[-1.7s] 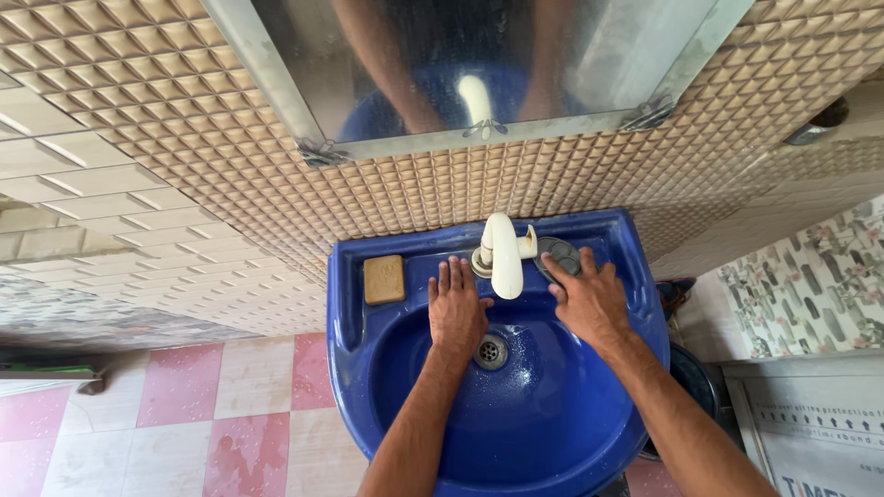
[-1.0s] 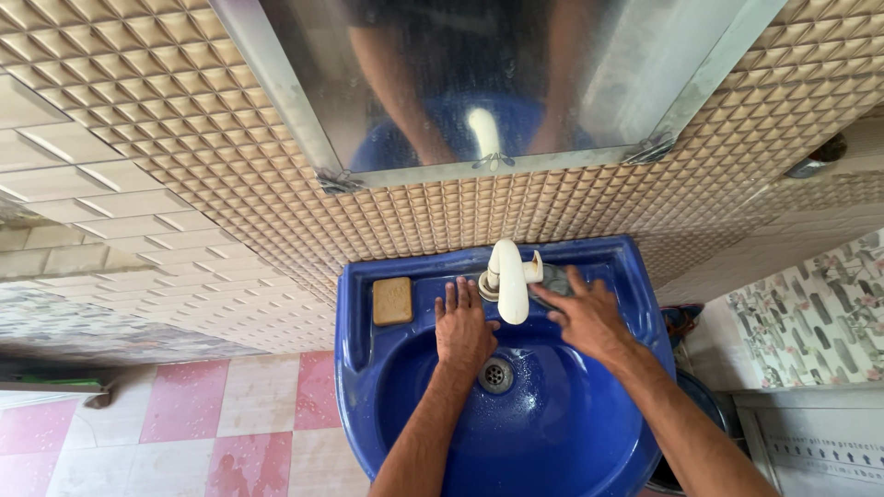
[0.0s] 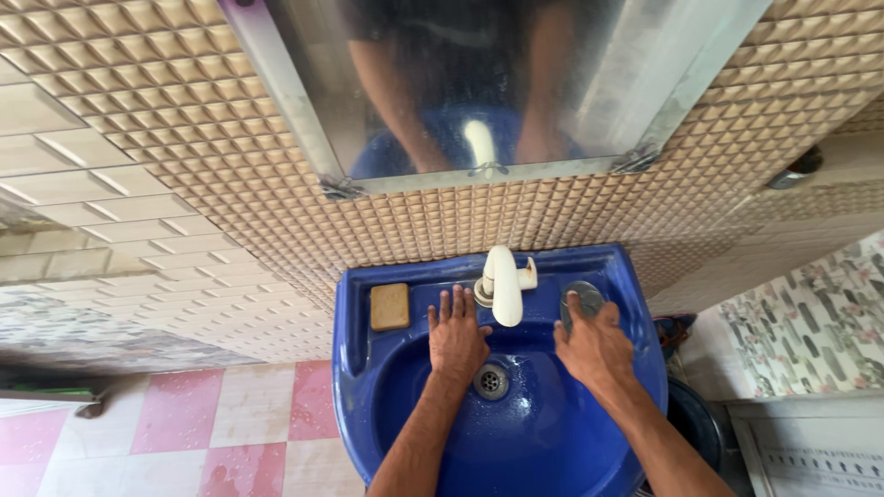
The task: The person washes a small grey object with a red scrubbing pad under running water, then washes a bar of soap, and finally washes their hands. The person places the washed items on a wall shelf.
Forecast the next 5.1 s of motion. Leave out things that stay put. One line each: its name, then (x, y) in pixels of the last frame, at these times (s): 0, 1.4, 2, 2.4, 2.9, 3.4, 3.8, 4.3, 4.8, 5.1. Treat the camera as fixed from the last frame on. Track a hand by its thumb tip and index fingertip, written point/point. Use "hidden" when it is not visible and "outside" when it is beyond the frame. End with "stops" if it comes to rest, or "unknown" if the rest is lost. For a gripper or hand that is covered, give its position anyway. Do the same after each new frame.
grey oval scrub brush with red and white bristles: (581, 305) (597, 321) (494, 353) (344, 415) (349, 439) (389, 435) (405, 460) (448, 470) (488, 477) (505, 487)
left hand: (489, 331)/(465, 290) (454, 360)/(456, 311) (420, 391)/(418, 374) (311, 427)/(310, 407) (315, 411)/(336, 413) (345, 412)/(337, 391) (376, 417)/(357, 394) (432, 436)/(435, 421) (475, 488)/(475, 468) outside/(487, 482)
right hand: (557, 326)/(575, 292) (568, 343)/(589, 306) (496, 380)/(502, 335) (361, 461)/(323, 419) (361, 488)/(332, 443) (383, 467)/(397, 423) (388, 488)/(397, 438) outside/(441, 448) outside/(478, 472) outside/(488, 484)

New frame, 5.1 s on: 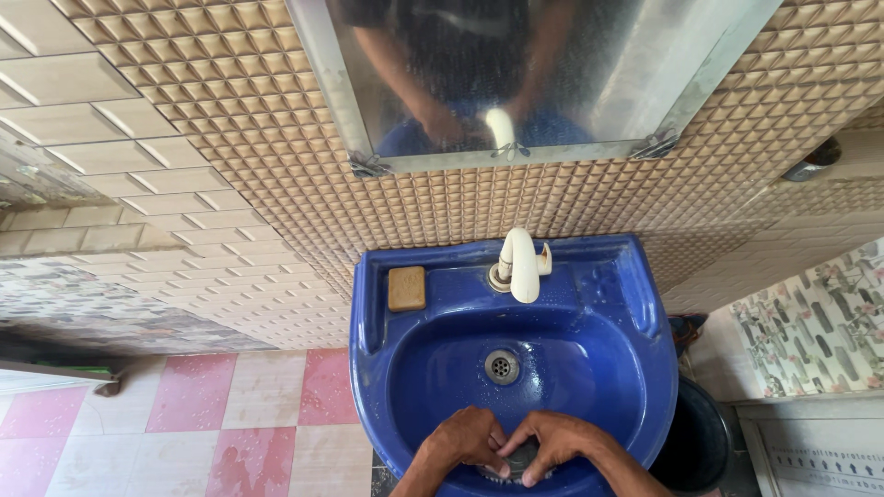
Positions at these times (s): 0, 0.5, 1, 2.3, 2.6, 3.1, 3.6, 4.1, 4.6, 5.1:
grey oval scrub brush with red and white bristles: (519, 458) (517, 436) (508, 427) (518, 438) (519, 440) (519, 440) (517, 426) (513, 406) (517, 408) (513, 370)
left hand: (501, 476)/(501, 454) (508, 465)/(497, 428) (499, 452)/(492, 418) (503, 460)/(505, 426) (500, 464)/(499, 432) (504, 470)/(495, 434) (504, 452)/(493, 420) (503, 427)/(503, 384) (517, 443)/(505, 393) (523, 368)/(502, 349)
right hand: (531, 488)/(502, 456) (528, 463)/(509, 429) (517, 451)/(501, 417) (533, 463)/(516, 428) (534, 468)/(515, 433) (533, 469)/(511, 433) (524, 453)/(506, 419) (523, 432)/(507, 397) (521, 384)/(516, 360) (539, 249)/(546, 236)

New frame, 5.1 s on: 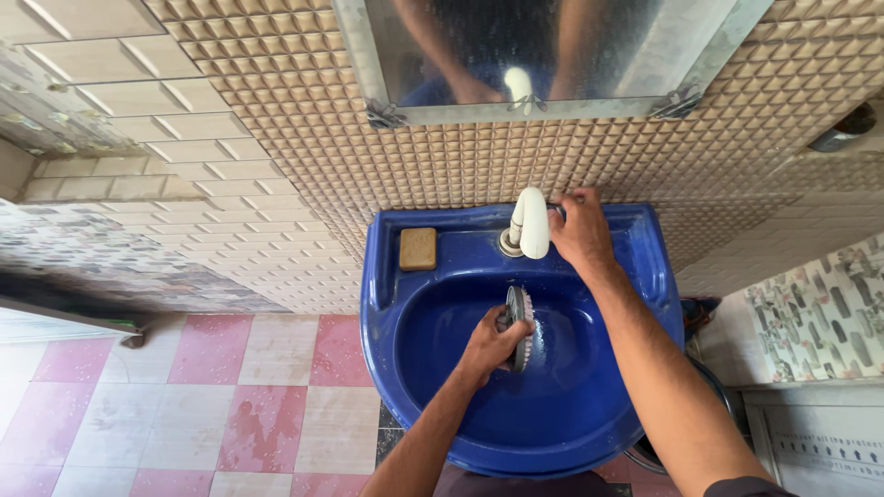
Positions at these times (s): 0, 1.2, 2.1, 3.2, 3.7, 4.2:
grey oval scrub brush with red and white bristles: (519, 329) (536, 288) (537, 296) (515, 319) (503, 310) (530, 307)
left hand: (529, 326)/(509, 309) (547, 253)/(546, 285) (561, 263)/(548, 293) (493, 283)/(493, 294) (481, 286)/(509, 291) (512, 280)/(521, 292)
right hand: (552, 211)/(559, 197) (557, 227)/(554, 215) (560, 234)/(558, 218) (503, 292)/(512, 295) (480, 294)/(488, 294) (532, 261)/(543, 274)

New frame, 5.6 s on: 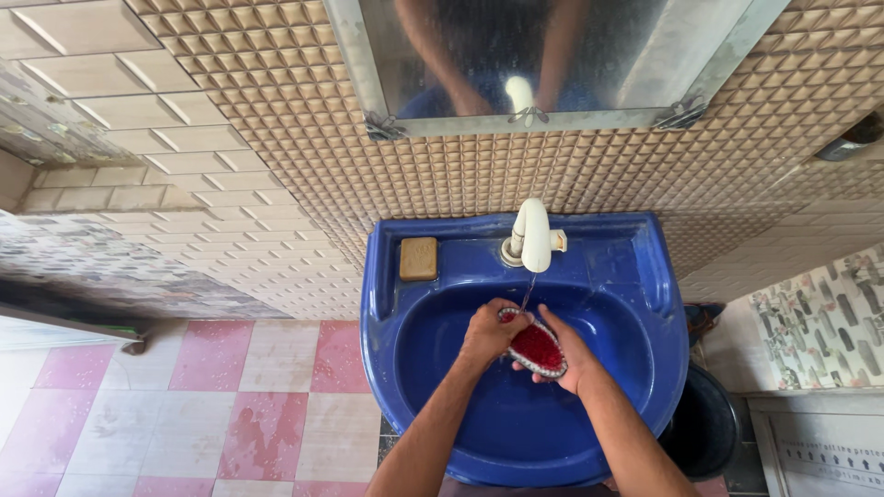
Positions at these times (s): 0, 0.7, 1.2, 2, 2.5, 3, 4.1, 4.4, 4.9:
grey oval scrub brush with red and white bristles: (535, 344) (526, 327) (498, 313) (507, 351) (518, 334) (504, 340) (523, 341) stops
left hand: (530, 316)/(517, 311) (537, 316)/(538, 293) (474, 300)/(481, 292) (487, 294)/(492, 306) (508, 308)/(502, 301) (487, 339)/(474, 322) (481, 300)/(497, 297) (509, 249)/(525, 239) (512, 264)/(515, 253)
right hand: (544, 308)/(520, 329) (527, 313)/(515, 326) (511, 300)/(515, 294) (491, 287)/(491, 308) (510, 286)/(513, 305) (511, 334)/(511, 323) (507, 289)/(510, 289) (540, 222)/(533, 213) (559, 229)/(560, 222)

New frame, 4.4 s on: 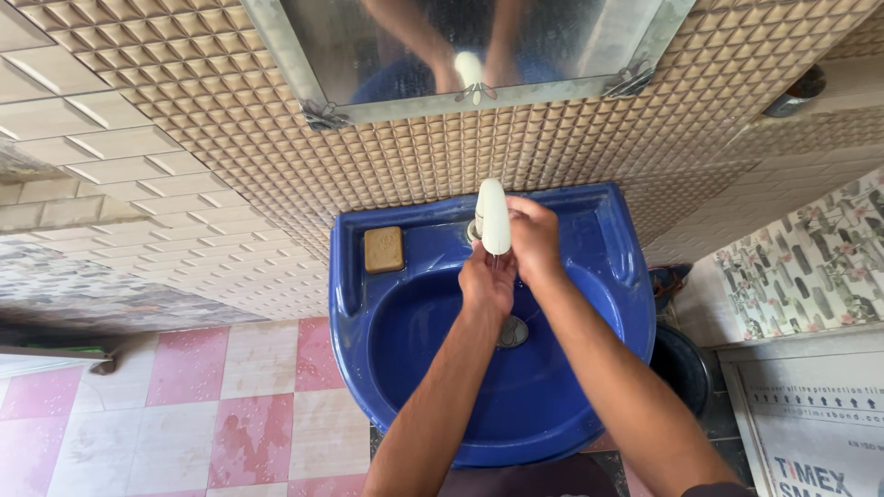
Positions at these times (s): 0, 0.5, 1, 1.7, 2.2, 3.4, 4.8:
grey oval scrub brush with red and white bristles: (507, 333) (507, 333) (493, 329) (475, 323) (485, 311) (494, 318) (515, 305)
left hand: (477, 241)/(493, 230) (482, 257)/(484, 245) (465, 270)/(472, 265) (468, 330)/(448, 313) (485, 300)/(469, 282) (489, 284)/(484, 274) (496, 300)/(488, 289)
right hand: (505, 212)/(496, 203) (524, 218)/(524, 211) (480, 280)/(474, 279) (477, 348)/(490, 309) (480, 321)/(483, 292) (489, 314)/(483, 304) (536, 292)/(529, 284)

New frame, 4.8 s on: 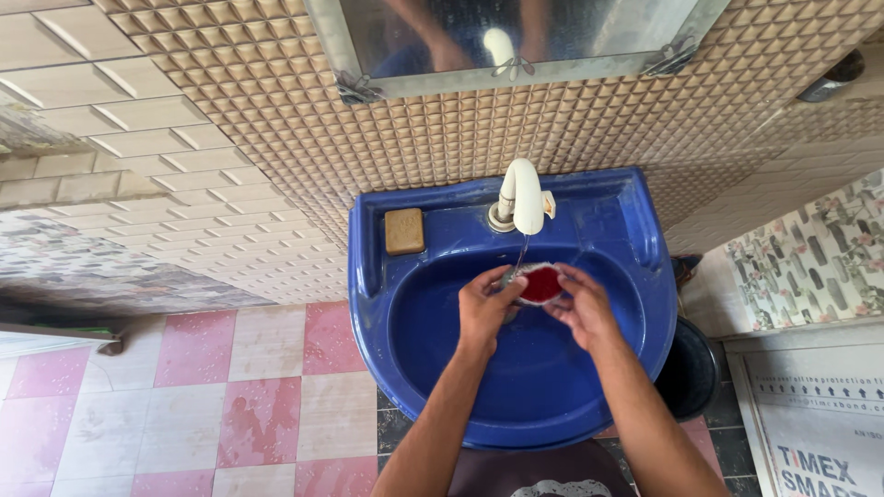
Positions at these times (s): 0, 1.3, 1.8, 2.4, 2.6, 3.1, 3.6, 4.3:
grey oval scrub brush with red and white bristles: (540, 284) (486, 292) (523, 283) (521, 285) (523, 286) (502, 290) (533, 284) (543, 313)
left hand: (522, 279)/(512, 269) (464, 291)/(473, 290) (524, 270)/(511, 251) (521, 275)/(509, 255) (523, 277)/(511, 257) (501, 280)/(487, 265) (508, 271)/(514, 253) (467, 285)/(483, 291)
right hand: (559, 273)/(551, 266) (492, 298)/(490, 273) (540, 283)/(539, 264) (554, 212)/(552, 193) (548, 191)/(551, 177) (512, 292)/(528, 244) (529, 319)/(522, 266) (528, 332)/(528, 307)

